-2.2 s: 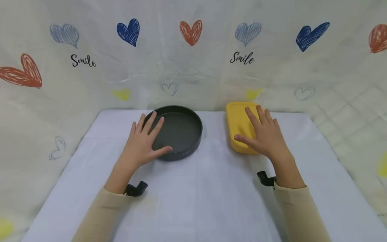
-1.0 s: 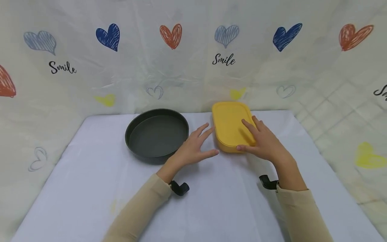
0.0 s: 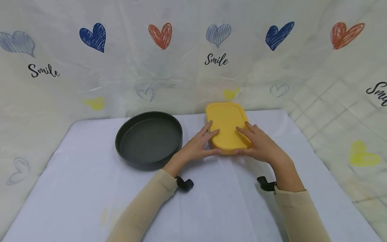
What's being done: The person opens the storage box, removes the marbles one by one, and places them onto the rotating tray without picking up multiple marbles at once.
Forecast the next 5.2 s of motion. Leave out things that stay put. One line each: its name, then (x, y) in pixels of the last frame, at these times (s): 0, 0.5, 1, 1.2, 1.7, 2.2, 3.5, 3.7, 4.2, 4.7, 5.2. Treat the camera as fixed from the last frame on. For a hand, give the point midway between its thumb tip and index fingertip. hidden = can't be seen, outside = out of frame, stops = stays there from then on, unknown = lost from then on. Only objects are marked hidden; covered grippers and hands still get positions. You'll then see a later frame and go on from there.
yellow plastic box lid: (228, 126) (228, 126) (229, 126) (229, 126) (229, 124) (232, 120) (256, 101) (258, 100) (265, 99) (274, 114) (272, 128)
right hand: (241, 141) (241, 143) (242, 144) (243, 144) (244, 142) (249, 136) (283, 111) (287, 111) (292, 111) (297, 123) (290, 142)

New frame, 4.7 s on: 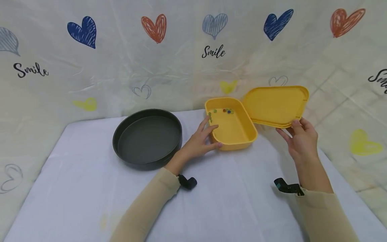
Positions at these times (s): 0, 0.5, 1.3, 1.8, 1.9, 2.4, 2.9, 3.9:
yellow plastic box lid: (276, 106) (274, 121) (268, 123) stops
left hand: (225, 135) (225, 135) (225, 134) (226, 137) (225, 138) (187, 146) (149, 159) (137, 164)
right hand: (299, 114) (292, 134) (278, 139) (260, 109) (252, 105) (223, 103) (217, 111) (217, 125)

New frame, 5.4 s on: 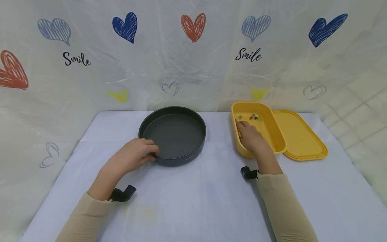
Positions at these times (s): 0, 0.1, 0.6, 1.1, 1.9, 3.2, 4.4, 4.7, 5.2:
small greenish glass marble: hidden hidden hidden hidden (224, 124) (178, 126) (174, 145) (173, 145) (143, 128)
right hand: (242, 127) (243, 129) (244, 134) (245, 128) (232, 120) (185, 121) (180, 142) (180, 142) (185, 129)

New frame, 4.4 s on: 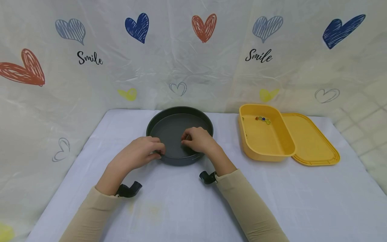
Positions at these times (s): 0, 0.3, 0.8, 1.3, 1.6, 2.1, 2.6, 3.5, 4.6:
small greenish glass marble: (183, 145) (182, 145) (177, 117) stops
right hand: (187, 142) (187, 142) (193, 129) (241, 117) (253, 120) (253, 130) (252, 135) (252, 139) (250, 122)

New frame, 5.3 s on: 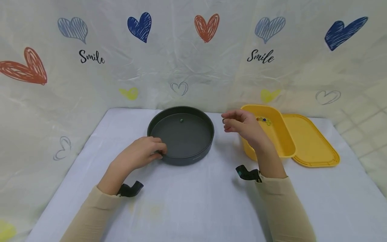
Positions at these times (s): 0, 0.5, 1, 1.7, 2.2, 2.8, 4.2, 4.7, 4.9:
small greenish glass marble: (224, 121) (202, 113) (195, 125) (186, 140) (186, 144) (169, 118) stops
right hand: (229, 119) (207, 111) (199, 123) (191, 139) (190, 144) (190, 145) (251, 124) (251, 130) (252, 131)

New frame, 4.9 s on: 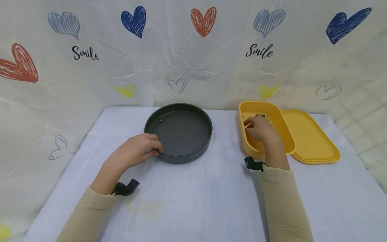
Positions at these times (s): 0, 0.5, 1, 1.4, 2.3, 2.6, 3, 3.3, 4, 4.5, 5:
small greenish glass marble: hidden hidden hidden hidden (242, 120) (232, 122) (217, 126) (208, 130) (196, 135) (191, 136) (183, 126)
right hand: (250, 128) (250, 130) (251, 132) (251, 133) (248, 123) (237, 121) (222, 125) (214, 129) (201, 135) (197, 135) (188, 126)

